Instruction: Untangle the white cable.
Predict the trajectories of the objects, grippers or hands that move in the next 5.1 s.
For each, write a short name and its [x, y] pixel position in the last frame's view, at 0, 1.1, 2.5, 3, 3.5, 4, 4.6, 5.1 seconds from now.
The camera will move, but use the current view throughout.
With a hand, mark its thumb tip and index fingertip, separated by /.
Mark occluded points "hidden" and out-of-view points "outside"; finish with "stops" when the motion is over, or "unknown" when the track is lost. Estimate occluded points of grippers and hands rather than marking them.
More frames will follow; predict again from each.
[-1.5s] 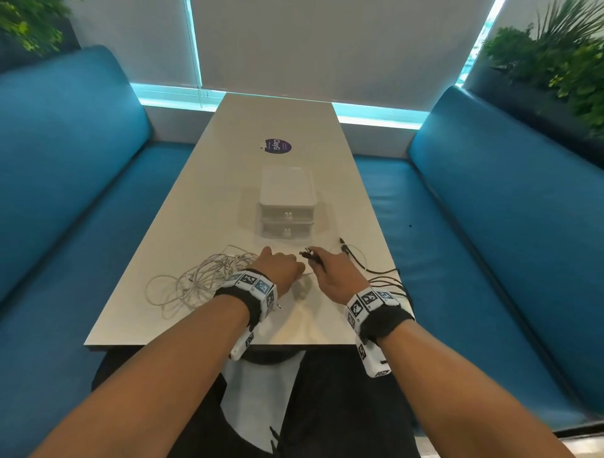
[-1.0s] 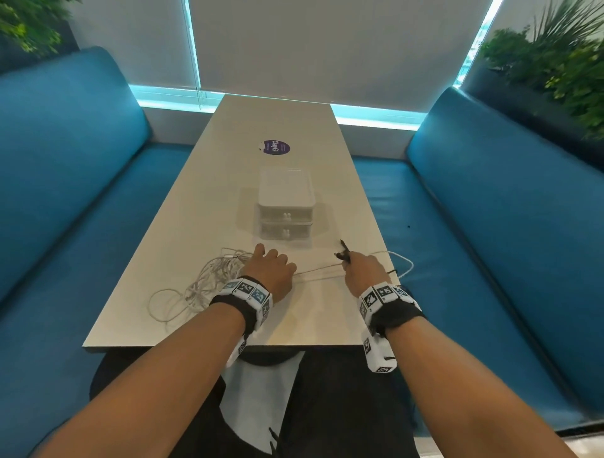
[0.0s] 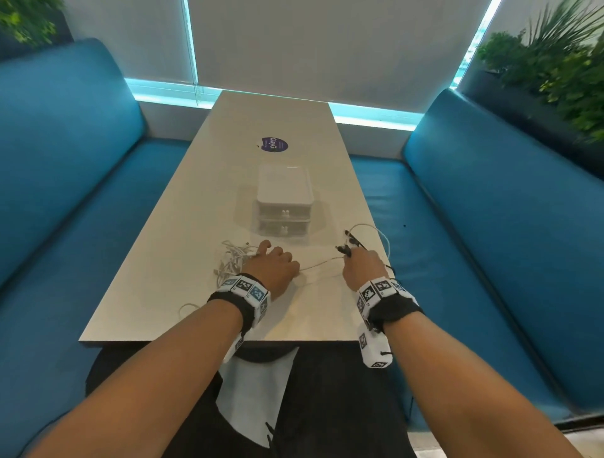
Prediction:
tangled white cables: [232, 263] [232, 255] [270, 277] [246, 272] [277, 268] [245, 250] [241, 251] [247, 254]
bunch of black cables: [349, 247] [356, 253] [371, 259] [321, 246] [309, 243] [314, 245] [338, 246] [313, 245]
left hand: [282, 268]/[290, 269] [282, 271]/[285, 270] [279, 238]/[286, 224] [216, 240]/[208, 246] [270, 230]/[271, 232] [297, 253]/[297, 248] [295, 262]/[285, 274] [304, 277]/[290, 280]
right hand: [348, 255]/[350, 259] [345, 264]/[344, 268] [380, 277]/[378, 277] [318, 250]/[319, 260] [307, 250]/[303, 254] [304, 249]/[301, 263] [336, 251]/[335, 258] [305, 250]/[305, 268]

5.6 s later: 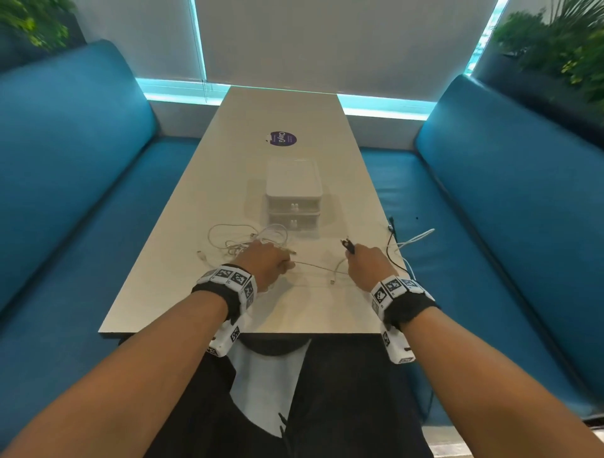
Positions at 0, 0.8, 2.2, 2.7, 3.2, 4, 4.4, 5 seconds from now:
tangled white cables: [247, 242] [247, 248] [235, 252] [236, 254] [233, 248] [236, 249] [242, 251] [243, 246]
bunch of black cables: [349, 246] [311, 255] [338, 253] [310, 262] [345, 249] [347, 254] [304, 255] [333, 251]
left hand: [290, 259]/[281, 272] [295, 262]/[286, 275] [282, 262]/[284, 271] [295, 261]/[287, 269] [287, 260]/[281, 263] [272, 264]/[279, 263] [284, 264]/[286, 263] [279, 264]/[288, 253]
right hand: [349, 251]/[353, 259] [312, 262]/[309, 270] [340, 257]/[342, 261] [311, 268]/[312, 274] [342, 252]/[343, 255] [348, 259]/[347, 263] [304, 260]/[303, 265] [337, 253]/[340, 259]

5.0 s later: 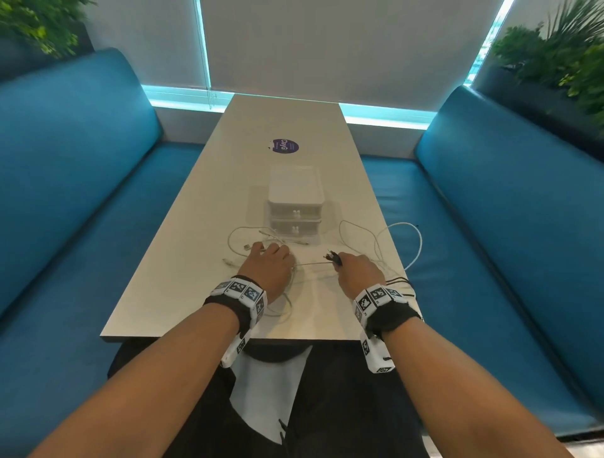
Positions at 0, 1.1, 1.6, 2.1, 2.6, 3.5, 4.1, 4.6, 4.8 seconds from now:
tangled white cables: [245, 251] [278, 280] [235, 260] [237, 262] [238, 262] [212, 261] [262, 280] stops
bunch of black cables: [334, 258] [362, 253] [352, 263] [348, 245] [321, 267] [398, 272] [373, 252] [349, 252] [345, 248]
left hand: [280, 270]/[289, 259] [272, 263]/[265, 264] [291, 268]/[287, 263] [283, 273]/[287, 275] [309, 268]/[301, 275] [265, 261]/[257, 242] [245, 237]/[241, 224] [247, 247]/[254, 242] [255, 245]/[257, 241]
right hand: [338, 260]/[341, 266] [369, 258]/[367, 264] [354, 264]/[353, 268] [346, 248]/[349, 249] [311, 271]/[317, 276] [406, 277]/[407, 283] [371, 258]/[369, 270] [344, 255]/[338, 268] [339, 252]/[334, 265]

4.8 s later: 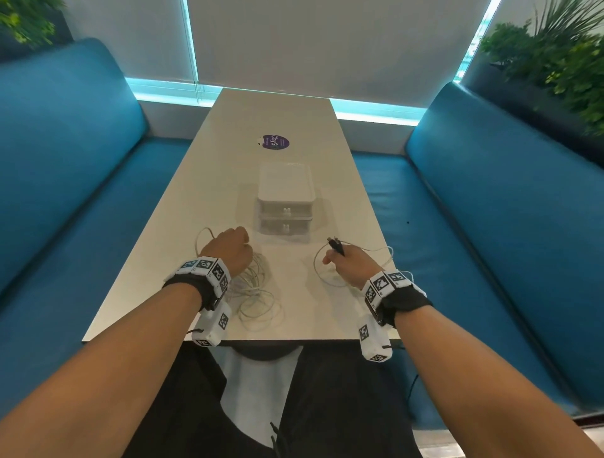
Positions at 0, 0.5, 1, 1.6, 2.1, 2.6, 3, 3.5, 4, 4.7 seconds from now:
tangled white cables: [250, 283] [255, 286] [263, 277] [247, 251] [244, 252] [242, 259] [237, 263] [230, 260] stops
bunch of black cables: [337, 246] [325, 259] [331, 245] [324, 249] [314, 266] [327, 249] [323, 241] [339, 240] [312, 234] [310, 257]
left hand: [245, 244]/[246, 240] [263, 256]/[266, 253] [276, 241]/[277, 245] [316, 250]/[323, 231] [294, 234]/[298, 243] [302, 246]/[307, 249] [305, 261]/[304, 271] [284, 264]/[287, 272] [296, 272]/[294, 280] [297, 272]/[289, 281]
right hand: [331, 251]/[325, 264] [319, 265]/[316, 275] [325, 246]/[322, 249] [322, 253]/[320, 251] [314, 272]/[309, 278] [318, 251]/[314, 257] [314, 242]/[317, 256] [338, 244]/[339, 250] [301, 235]/[301, 255] [307, 264]/[308, 268]

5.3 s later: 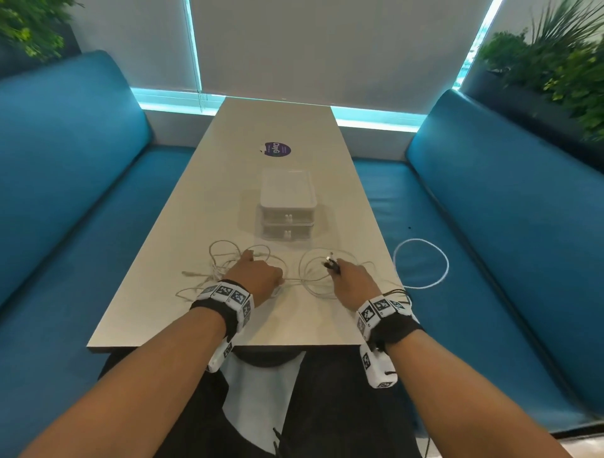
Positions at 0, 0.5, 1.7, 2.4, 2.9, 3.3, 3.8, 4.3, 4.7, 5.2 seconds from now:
tangled white cables: [222, 267] [235, 270] [224, 269] [226, 275] [222, 268] [226, 266] [232, 265] [226, 266] [239, 271] [238, 270]
bunch of black cables: [332, 265] [304, 275] [324, 276] [302, 278] [336, 271] [336, 266] [309, 270] [328, 269] [361, 273] [346, 272]
left hand: [272, 277]/[272, 281] [283, 281]/[288, 290] [267, 278]/[271, 285] [284, 283]/[280, 291] [265, 274]/[275, 279] [263, 272]/[273, 277] [272, 270]/[280, 276] [269, 271]/[272, 273] [252, 278]/[252, 270] [262, 278]/[262, 274]
right hand: [330, 269]/[333, 274] [302, 280]/[300, 287] [323, 280]/[327, 283] [300, 285]/[305, 290] [337, 276]/[340, 280] [338, 271]/[339, 274] [314, 279]/[309, 286] [332, 272]/[333, 279] [368, 279]/[367, 283] [348, 275]/[348, 275]

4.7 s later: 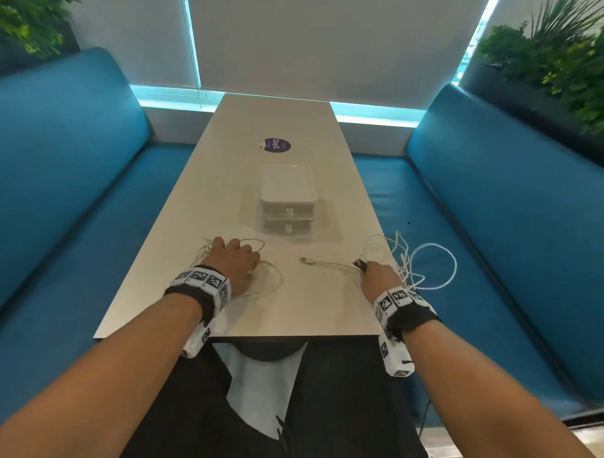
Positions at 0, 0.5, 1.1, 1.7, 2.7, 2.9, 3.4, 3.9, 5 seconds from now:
tangled white cables: [241, 264] [240, 263] [243, 262] [241, 263] [223, 263] [222, 267] [235, 264] [224, 268] [224, 267]
bunch of black cables: [361, 265] [346, 265] [378, 262] [325, 252] [309, 262] [305, 261] [311, 258] [323, 245] [332, 252]
left hand: [253, 271]/[253, 264] [264, 271]/[264, 267] [263, 270]/[274, 260] [264, 276]/[273, 259] [262, 268]/[266, 269] [270, 265]/[273, 266] [289, 266]/[289, 267] [279, 270]/[283, 278] [282, 269]/[281, 275]
right hand: [368, 271]/[367, 275] [348, 267]/[348, 268] [383, 269]/[384, 274] [323, 256]/[321, 269] [308, 268]/[310, 276] [297, 265]/[302, 277] [298, 264]/[297, 271] [305, 251]/[308, 259] [329, 256]/[327, 263]

